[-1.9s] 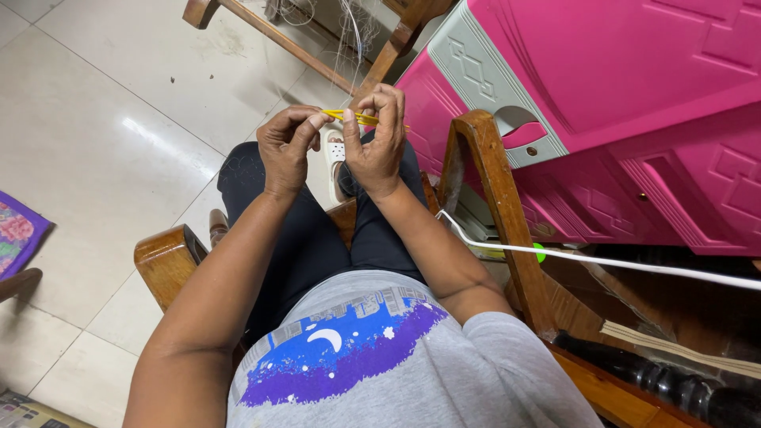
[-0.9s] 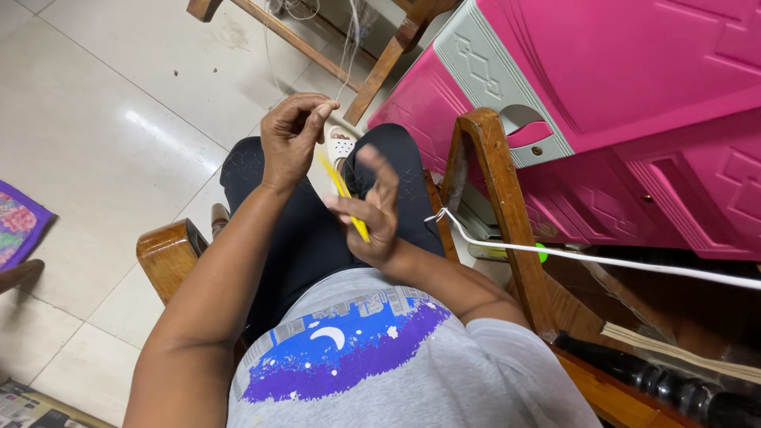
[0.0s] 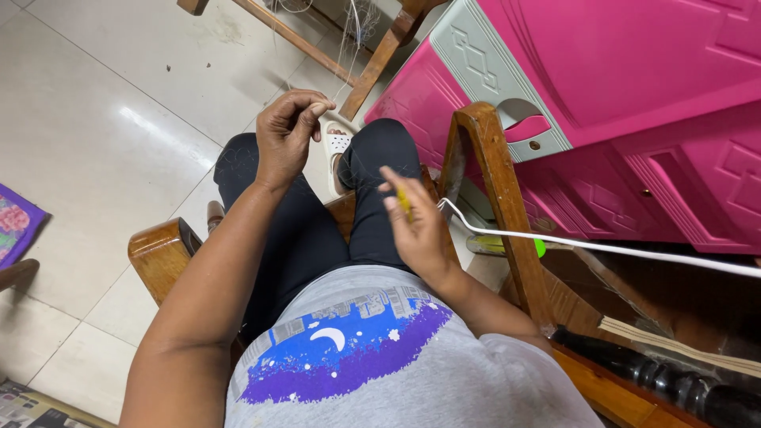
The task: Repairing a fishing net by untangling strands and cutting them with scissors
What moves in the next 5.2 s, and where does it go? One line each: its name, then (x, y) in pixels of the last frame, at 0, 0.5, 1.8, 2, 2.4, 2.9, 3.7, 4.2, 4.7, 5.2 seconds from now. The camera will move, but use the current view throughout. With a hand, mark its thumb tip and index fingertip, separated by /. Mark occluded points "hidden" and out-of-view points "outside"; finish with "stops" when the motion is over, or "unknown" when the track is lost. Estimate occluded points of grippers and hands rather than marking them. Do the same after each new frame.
yellow netting needle: (404, 202) (362, 261) (368, 118) (369, 103) (390, 106) (385, 94) (351, 130) (397, 163) (417, 276) (444, 263)
translucent fishing net: (354, 33) (346, 29) (351, 36) (355, 35) (361, 35) (366, 37) (374, 41) (358, 39) (351, 32) (346, 33)
left hand: (322, 100)/(327, 105) (311, 94)/(318, 101) (307, 97)/(305, 107) (312, 100)/(309, 109) (327, 110)/(324, 115) (326, 111)/(322, 117) (338, 125)/(338, 129) (338, 122)/(337, 127) (325, 111)/(311, 96) (323, 104)/(316, 101)
right hand: (391, 202)/(383, 174) (332, 271)/(319, 268) (389, 123)/(361, 100) (379, 99)/(365, 92) (371, 98)/(366, 95) (371, 95)/(353, 97) (334, 150)/(325, 146) (379, 166)/(385, 135) (383, 262)/(357, 254) (412, 291)/(386, 270)

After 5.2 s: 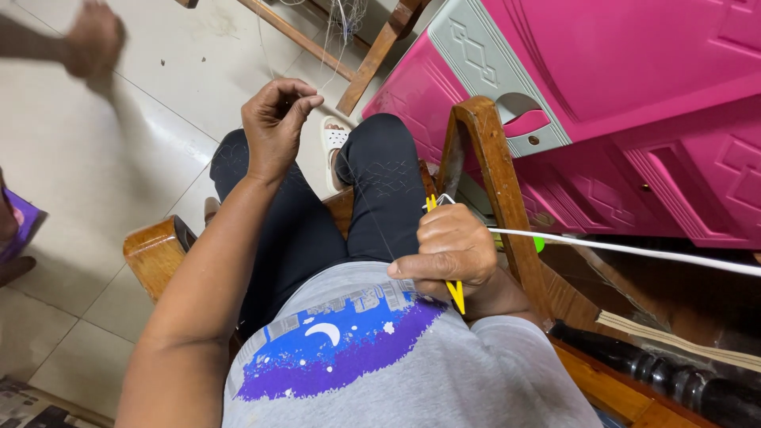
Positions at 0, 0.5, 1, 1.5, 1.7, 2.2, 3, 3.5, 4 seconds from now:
yellow netting needle: (445, 256) (406, 124) (369, 108) (358, 105) (341, 107) (324, 116) (385, 199) (355, 274) (374, 242)
translucent fishing net: (345, 24) (352, 22) (354, 27) (357, 26) (359, 28) (365, 25) (344, 25) (321, 4) outside
left hand: (321, 97)/(314, 94) (311, 95)/(323, 105) (305, 96)/(326, 109) (303, 95)/(327, 111) (308, 97)/(330, 115) (318, 104)/(334, 123) (283, 88)/(317, 105) (289, 75)/(300, 87) (200, 25)/(208, 35)
right hand: (413, 284)/(386, 264) (395, 129)/(393, 78) (352, 96)/(355, 89) (347, 97)/(351, 87) (350, 101)/(353, 90) (303, 126)/(296, 115) (363, 203)/(359, 170) (345, 278)/(325, 286) (353, 248)/(345, 255)

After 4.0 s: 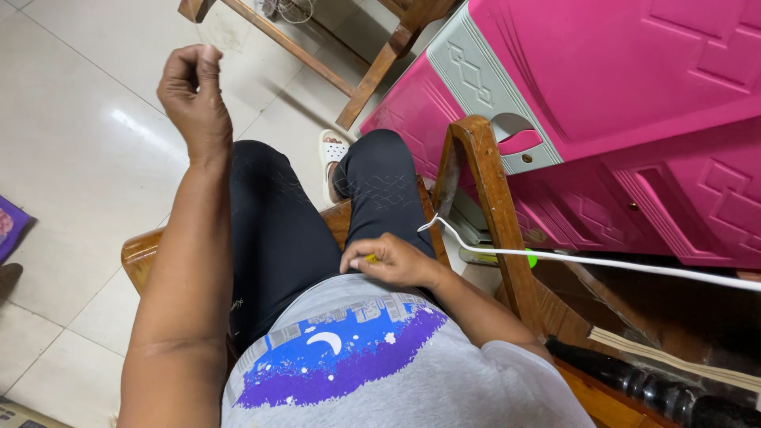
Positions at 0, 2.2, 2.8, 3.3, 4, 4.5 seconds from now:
translucent fishing net: (289, 12) outside outside outside outside outside
left hand: (210, 48)/(217, 56) (253, 81)/(279, 75) (279, 101)/(304, 100) outside (418, 21)/(420, 14) (396, 49)/(432, 16)

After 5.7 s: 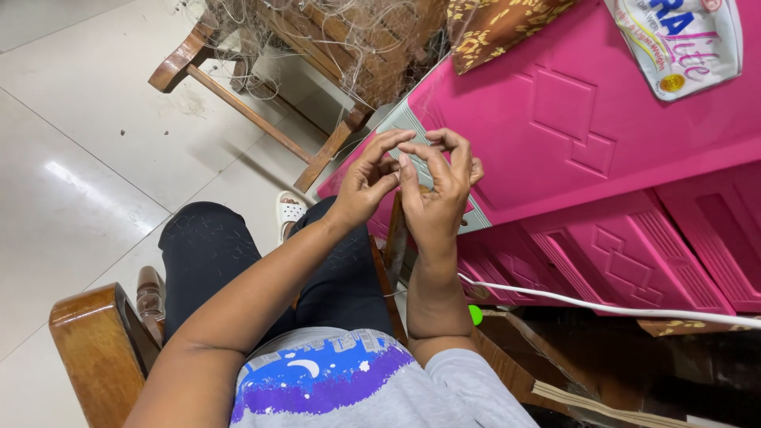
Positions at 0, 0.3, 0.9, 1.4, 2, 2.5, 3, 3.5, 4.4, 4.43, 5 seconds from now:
translucent fishing net: (357, 45) (355, 45) (350, 46) (347, 48) (349, 51) (345, 53) (348, 55) (359, 55) (351, 28) (351, 26) (346, 23)
left hand: (406, 173)/(414, 134) (410, 187)/(421, 144) (407, 178)/(425, 137) (414, 155)/(421, 146) (430, 165)/(435, 138) (435, 186)/(442, 157) (439, 194)/(452, 168) (408, 175)/(422, 144) (384, 131)/(355, 104) (382, 130)/(354, 98) (277, 170)/(315, 112)
right hand: (402, 154)/(402, 149) (413, 164)/(413, 154) (420, 164)/(415, 157) (423, 164)/(422, 157) (436, 165)/(434, 158) (434, 167)/(433, 158) (420, 167)/(422, 154) (420, 168)/(419, 159) (332, 193)/(343, 149) (325, 191)/(337, 146) (276, 178)/(317, 119)

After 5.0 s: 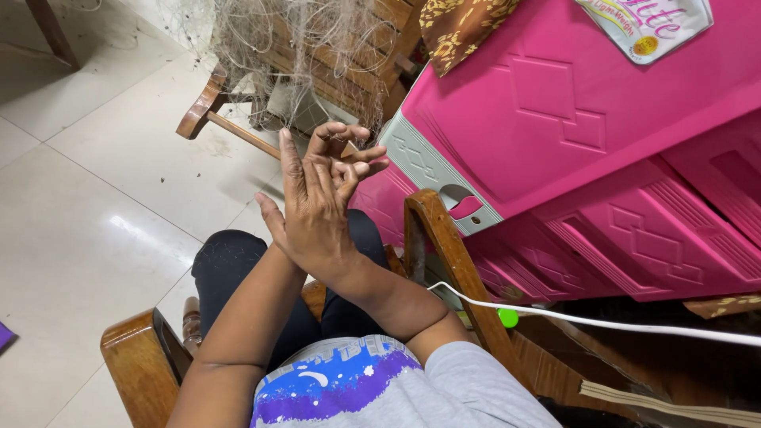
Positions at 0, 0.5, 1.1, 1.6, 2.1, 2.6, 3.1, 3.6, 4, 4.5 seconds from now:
translucent fishing net: (303, 50) (312, 50) (310, 52) (302, 49) (304, 51) (308, 54) (305, 62) (312, 61) (313, 63) (319, 62)
left hand: (264, 188)/(295, 132) (270, 192)/(307, 137) (295, 184)/(331, 135) (308, 170)/(328, 131) (355, 170)/(358, 141) (367, 181)/(382, 156) (375, 184)/(387, 138) (380, 181)/(393, 146) (381, 182)/(396, 135) (399, 193)/(407, 152)
right hand: (262, 195)/(285, 137) (262, 199)/(290, 137) (265, 198)/(293, 138) (273, 201)/(300, 139) (334, 204)/(352, 155) (364, 195)/(379, 154) (372, 191)/(382, 151) (388, 188)/(396, 153) (395, 191)/(399, 152) (393, 189)/(400, 146)

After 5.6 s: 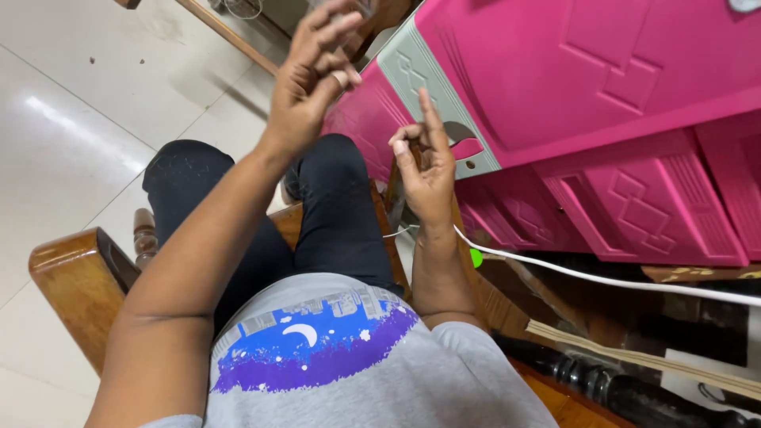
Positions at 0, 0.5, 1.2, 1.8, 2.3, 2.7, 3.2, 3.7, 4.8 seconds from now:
metal scissors: hidden hidden (382, 239) (366, 210) (347, 197) (333, 185) (404, 185) (406, 186) (387, 222)
left hand: (347, 68)/(354, 20) (226, 134)/(240, 107) (192, 196)/(188, 164) (170, 152)/(167, 141) (133, 177)/(153, 154) (153, 187)/(152, 158) (183, 214)/(165, 176) (237, 145)/(222, 131) (238, 160)/(236, 172)
right hand: (397, 137)/(427, 91) (371, 160)/(367, 134) (397, 173)/(398, 155) (357, 211)/(364, 218) (331, 195)/(338, 185) (314, 180)/(309, 179) (390, 174)/(381, 170) (395, 178)/(384, 172) (389, 167)/(378, 158)

